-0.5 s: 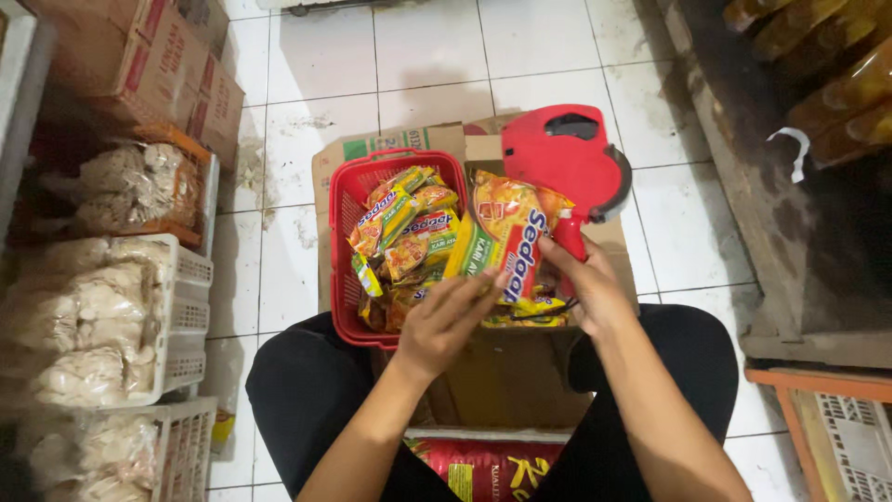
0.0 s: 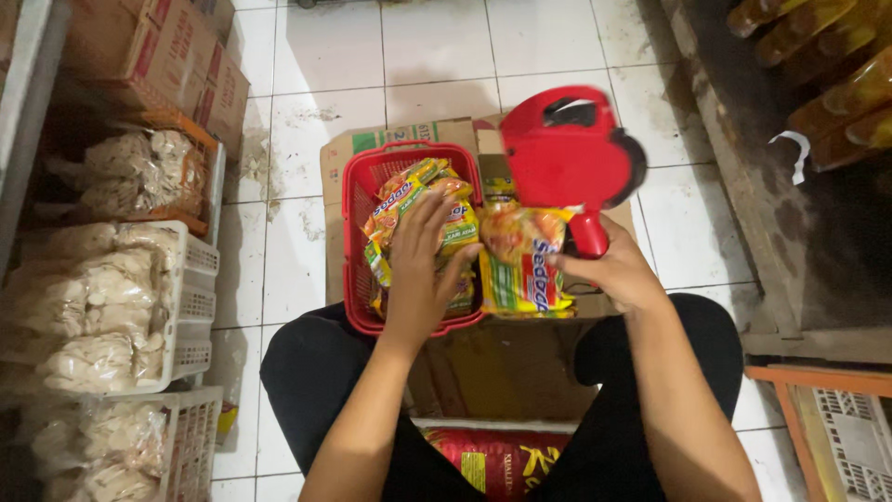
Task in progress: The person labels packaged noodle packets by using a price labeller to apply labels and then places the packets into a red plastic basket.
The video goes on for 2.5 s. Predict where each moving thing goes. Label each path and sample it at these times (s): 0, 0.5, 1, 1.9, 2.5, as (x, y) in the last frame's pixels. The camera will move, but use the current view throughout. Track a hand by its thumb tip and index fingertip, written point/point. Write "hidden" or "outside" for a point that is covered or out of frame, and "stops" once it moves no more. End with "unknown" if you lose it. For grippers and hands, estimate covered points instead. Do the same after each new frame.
red price labeller: (569, 156) (598, 149) (591, 145) (489, 225) (476, 243)
yellow Sedaap noodle packet: (525, 261) (497, 237) (512, 253) (414, 193) (390, 187)
left hand: (475, 248)/(449, 200) (460, 243)/(440, 224) (450, 236)/(457, 232) (373, 201)/(384, 197) (339, 206)/(350, 200)
right hand: (550, 261)/(558, 223) (551, 235)/(560, 214) (557, 235)/(566, 208) (489, 287)/(497, 286) (486, 301)/(491, 290)

